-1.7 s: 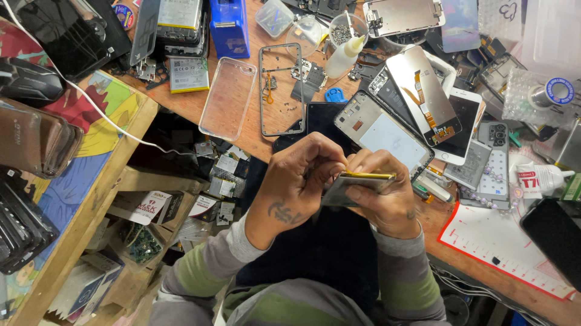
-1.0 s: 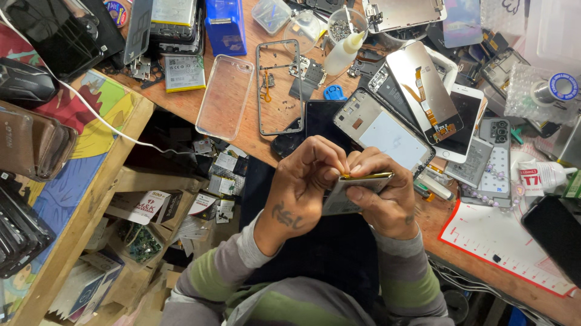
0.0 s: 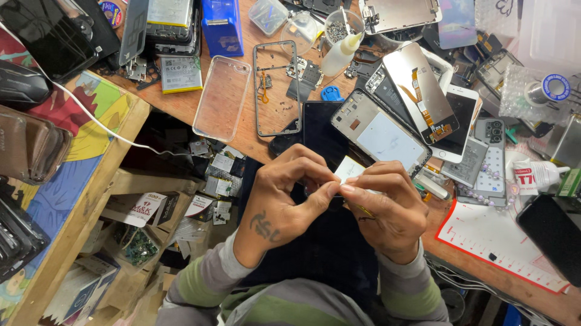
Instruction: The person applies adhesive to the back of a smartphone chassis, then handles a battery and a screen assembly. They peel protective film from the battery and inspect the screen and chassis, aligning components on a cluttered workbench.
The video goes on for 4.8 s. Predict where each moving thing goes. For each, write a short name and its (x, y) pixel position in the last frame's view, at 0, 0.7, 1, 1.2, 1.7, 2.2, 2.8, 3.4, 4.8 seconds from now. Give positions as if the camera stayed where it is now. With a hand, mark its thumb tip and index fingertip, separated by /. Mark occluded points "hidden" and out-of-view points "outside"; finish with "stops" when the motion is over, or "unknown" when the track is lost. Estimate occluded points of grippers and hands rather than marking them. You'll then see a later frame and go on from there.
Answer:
silver phone battery with yellow ends and green tab: (356, 181) (360, 198) (366, 199) (352, 199) (367, 225) (343, 235) (346, 207) (304, 206) (316, 193)
left hand: (338, 188)/(335, 181) (334, 181)/(333, 170) (351, 197)/(346, 183) (340, 183)/(336, 179) (371, 215)/(368, 204) (361, 227)/(357, 204) (351, 246)/(345, 196) (333, 229)/(333, 215) (342, 212)/(342, 201)
right hand: (337, 195)/(346, 186) (338, 193)/(353, 181) (351, 194)/(372, 174) (385, 222)/(395, 179) (421, 236)/(397, 201) (375, 224)/(371, 213) (393, 205)/(392, 201) (347, 224)/(349, 216) (357, 206)/(355, 203)

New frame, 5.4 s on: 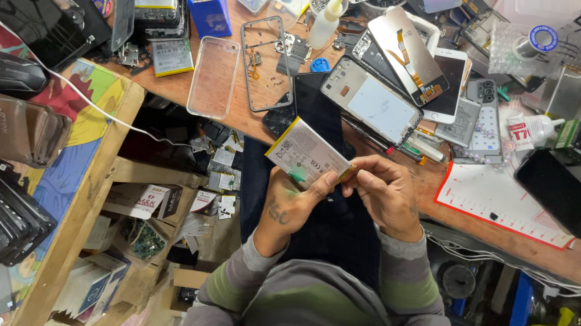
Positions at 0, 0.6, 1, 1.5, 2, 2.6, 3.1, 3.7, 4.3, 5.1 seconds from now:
silver phone battery with yellow ends and green tab: (309, 156) (307, 159) (303, 160) (303, 159) (300, 159) (304, 163) (303, 161) (305, 163) stops
right hand: (366, 173)/(351, 165) (361, 173)/(352, 176) (359, 173)/(351, 176) (356, 173)/(351, 172) (347, 178)/(341, 171) (349, 175)/(345, 175) (348, 178)/(344, 171) (350, 176)/(349, 176) (369, 175)/(351, 173) (356, 167)/(360, 167)

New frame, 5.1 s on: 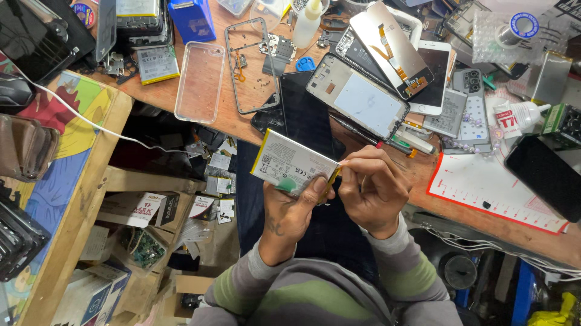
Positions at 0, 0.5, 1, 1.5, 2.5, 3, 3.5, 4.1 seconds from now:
silver phone battery with yellow ends and green tab: (294, 166) (292, 162) (295, 162) (295, 163) (294, 167) (292, 170) (293, 169) (272, 169)
left hand: (323, 179)/(326, 172) (317, 176)/(323, 168) (329, 182)/(327, 174) (331, 181)/(328, 172) (327, 189)/(326, 178) (327, 189)/(327, 177) (329, 184)/(327, 172) (303, 187)/(299, 173)
right hand: (345, 163)/(349, 163) (350, 166)/(344, 166) (350, 164)/(340, 165) (346, 166)/(339, 167) (342, 175)/(331, 174) (341, 167)/(341, 164) (342, 162)/(344, 160) (390, 169)/(384, 181)

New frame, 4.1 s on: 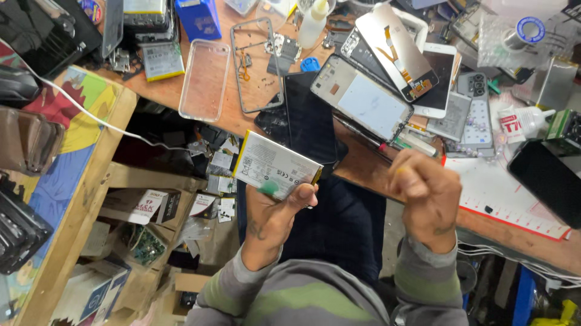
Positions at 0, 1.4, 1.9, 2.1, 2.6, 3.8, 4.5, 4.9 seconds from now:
silver phone battery with yellow ends and green tab: (277, 168) (304, 163) (306, 159) (305, 163) (306, 163) (337, 168) (341, 175) (345, 191)
left hand: (309, 187)/(304, 172) (333, 172)/(330, 164) (328, 172)/(330, 162) (332, 174)/(329, 163) (333, 172)/(330, 162) (330, 175)/(329, 175) (339, 186)/(333, 176) (337, 176)/(362, 165)
right hand: (398, 171)/(391, 183) (346, 178)/(341, 177) (348, 178)/(347, 163) (352, 172)/(355, 162) (351, 173)/(352, 162) (364, 170)/(359, 170) (352, 184)/(358, 182) (359, 187)/(359, 182)

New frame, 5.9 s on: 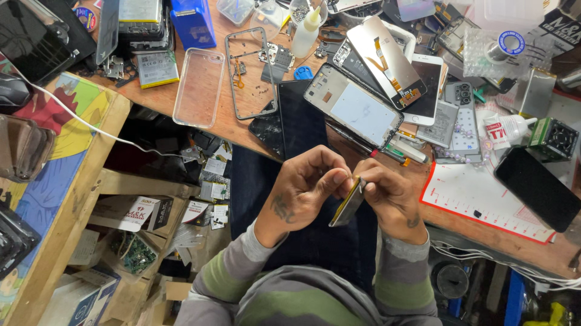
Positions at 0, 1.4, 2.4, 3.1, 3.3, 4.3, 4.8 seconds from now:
silver phone battery with yellow ends and green tab: (347, 202) (344, 211) (345, 222) (357, 189) (356, 187) (355, 182) (340, 190)
left hand: (343, 171)/(347, 170) (338, 190)/(347, 183) (326, 197)/(337, 185) (340, 198)/(343, 189) (340, 197)/(342, 189) (338, 185)/(343, 175) (350, 201)/(342, 182)
right hand: (362, 188)/(353, 187) (363, 201)/(355, 205) (366, 206)/(354, 207) (395, 191)/(372, 186) (378, 192)/(369, 188) (373, 190)/(364, 192) (359, 197)/(357, 194)

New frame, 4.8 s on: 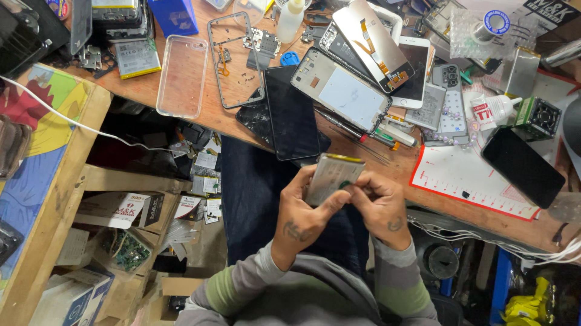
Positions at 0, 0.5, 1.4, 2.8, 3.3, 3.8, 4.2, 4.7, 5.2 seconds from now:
silver phone battery with yellow ends and green tab: (332, 181) (353, 186) (350, 167) (356, 167) stops
screen assembly with shiny back and orange flex cable: (373, 45) (373, 45) (373, 45) (373, 45) (368, 39) (373, 31) (378, 28) (377, 30) (423, 28)
left hand: (342, 191)/(334, 172) (339, 196)/(345, 196) (350, 181)/(352, 187) (309, 192)/(316, 194) (259, 97)/(262, 89) (308, 91)/(293, 53) (317, 112)/(306, 28) (313, 111)/(329, 24) (316, 122)/(326, 50)
right hand: (351, 187)/(349, 185) (369, 183)/(362, 183) (357, 174)/(363, 155) (378, 154)/(402, 122) (366, 73)/(399, 19) (367, 75)/(396, 22) (374, 73)/(402, 22) (378, 73)/(402, 16) (417, 75)/(432, 27)

